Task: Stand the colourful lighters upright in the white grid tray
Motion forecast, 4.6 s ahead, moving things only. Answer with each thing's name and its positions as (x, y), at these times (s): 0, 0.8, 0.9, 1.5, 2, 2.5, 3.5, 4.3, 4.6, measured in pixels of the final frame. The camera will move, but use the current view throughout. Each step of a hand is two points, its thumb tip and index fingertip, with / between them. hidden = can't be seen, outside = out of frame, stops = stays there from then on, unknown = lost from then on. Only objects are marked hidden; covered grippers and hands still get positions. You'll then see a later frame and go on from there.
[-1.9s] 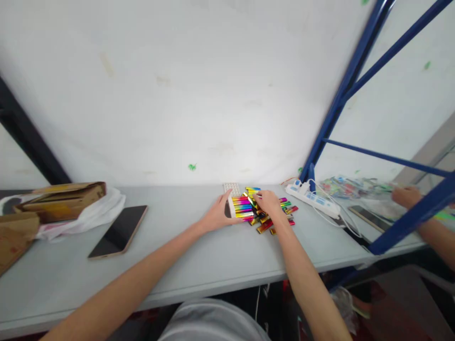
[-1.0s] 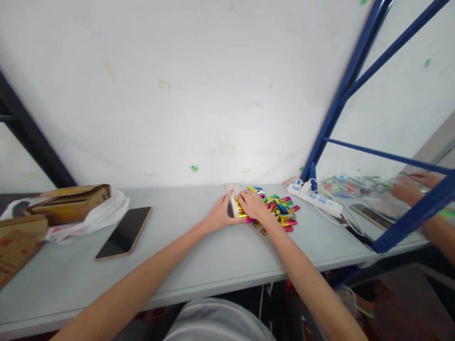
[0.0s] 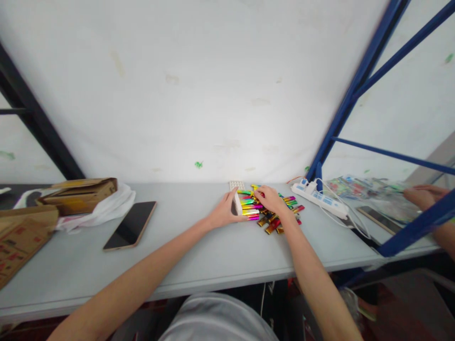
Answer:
white grid tray: (237, 205) (237, 203) (237, 203) (235, 204) (234, 205) (213, 197) (209, 188) stops
white grid tray: (237, 185) (237, 185) (237, 185) (237, 185) (237, 185) (237, 185) (238, 186) (215, 214) (203, 226)
left hand: (248, 219)/(238, 187) (247, 219)/(237, 186) (247, 220)/(237, 186) (244, 220)/(238, 188) (244, 221)/(238, 191) (219, 208)/(213, 194) (233, 194)/(236, 196) (200, 220)/(202, 223) (197, 247)/(193, 239)
right hand: (255, 191)/(256, 197) (246, 195)/(247, 197) (249, 194)/(250, 197) (240, 201)/(241, 202) (235, 210)/(235, 206) (239, 201)/(238, 200) (248, 194)/(249, 196) (252, 195)/(249, 193) (254, 187)/(253, 181)

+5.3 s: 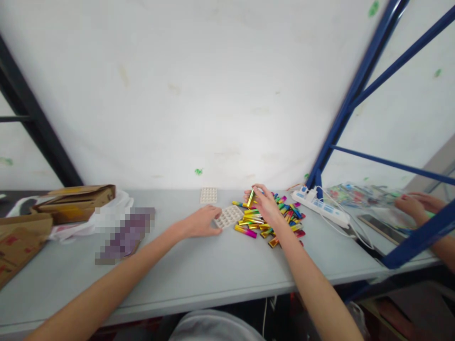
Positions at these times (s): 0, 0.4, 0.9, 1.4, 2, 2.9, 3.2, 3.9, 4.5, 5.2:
white grid tray: (227, 217) (221, 219) (237, 226) (238, 225) (237, 226) (235, 225) stops
green and gold lighter: (251, 198) (249, 194) (248, 203) (245, 204) (234, 209) (222, 211) stops
magenta and gold lighter: hidden hidden hidden hidden hidden hidden (258, 204) (244, 201) (243, 205) (243, 206)
left hand: (219, 231)/(219, 224) (206, 229)/(211, 220) (222, 237)/(227, 217) (227, 238)/(226, 219) (229, 239)/(226, 219) (225, 236)/(225, 219) stops
right hand: (254, 188)/(253, 188) (242, 192)/(242, 194) (240, 199)/(246, 210) (238, 199)/(244, 211) (231, 203)/(236, 212) (231, 209)/(230, 205) (253, 205)/(252, 203) (243, 195)/(245, 201) (234, 201)/(240, 211) (235, 204)/(242, 212)

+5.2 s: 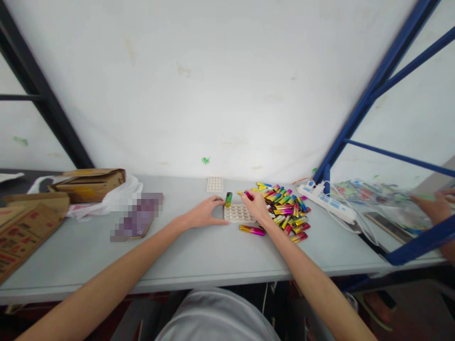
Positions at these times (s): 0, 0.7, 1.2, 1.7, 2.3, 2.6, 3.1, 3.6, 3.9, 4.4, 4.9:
magenta and gold lighter: (250, 196) (236, 203) (230, 202) (228, 202) (228, 202) (228, 202) (228, 202) (228, 202) (228, 202) (228, 202) hidden
magenta and gold lighter: (252, 230) (252, 230) (252, 230) (252, 230) (255, 196) (246, 184) (247, 195) (246, 197) (243, 193) (230, 203) (228, 204)
right hand: (241, 193)/(248, 202) (231, 199)/(238, 207) (228, 205)/(232, 204) (258, 237)/(257, 232) (254, 185)/(253, 192) (239, 181)/(239, 186) (241, 193)/(246, 202) (238, 195)/(243, 203) (236, 191)/(240, 198) (229, 202)/(234, 208) (238, 196)/(239, 203)

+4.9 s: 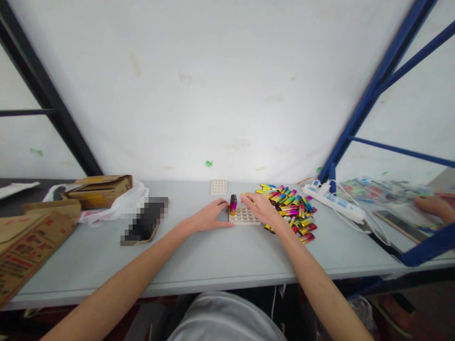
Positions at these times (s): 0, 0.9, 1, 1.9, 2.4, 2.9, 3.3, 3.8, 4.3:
red and gold lighter: hidden (267, 190) (262, 189) (251, 195) (252, 199) (251, 200) (244, 200) (234, 210) (233, 213)
right hand: (242, 198)/(244, 205) (259, 196)/(261, 185) (257, 195)/(255, 184) (245, 194)/(248, 202) (244, 197)/(252, 207) (243, 198)/(249, 207) (238, 200)/(240, 205) (233, 209)/(238, 214) (246, 197)/(249, 204)

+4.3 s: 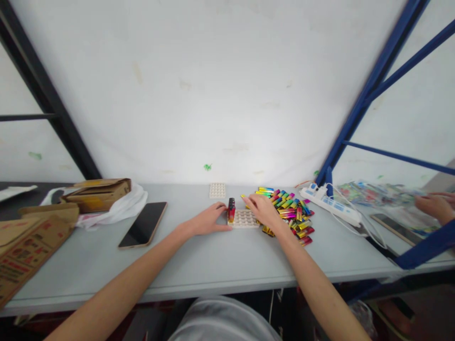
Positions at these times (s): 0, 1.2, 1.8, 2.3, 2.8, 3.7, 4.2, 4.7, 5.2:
silver and gold lighter: hidden (260, 194) (248, 199) (247, 203) (246, 202) (234, 218) stops
red and gold lighter: hidden hidden hidden hidden hidden hidden hidden (266, 203) (258, 196)
right hand: (245, 200)/(248, 207) (253, 193)/(256, 196) (242, 196)/(248, 208) (240, 201)/(248, 212) (239, 200)/(245, 209) (231, 219)/(237, 220) (257, 197)/(255, 200) (266, 202)/(262, 202) (249, 196)/(255, 201)

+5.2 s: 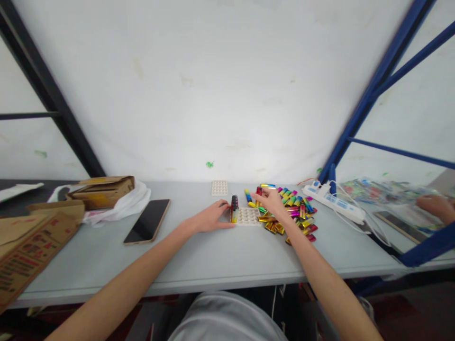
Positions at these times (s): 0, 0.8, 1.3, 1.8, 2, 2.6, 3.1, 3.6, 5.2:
red and gold lighter: (259, 193) (256, 199) (254, 199) (257, 199) (255, 196) (241, 200) stops
right hand: (251, 193)/(257, 198) (254, 186)/(256, 204) (252, 188)/(254, 204) (256, 186)/(254, 203) (255, 185)/(247, 196) (241, 201)/(239, 196) (254, 196)/(250, 192) (264, 197)/(259, 194) (250, 191)/(245, 199)

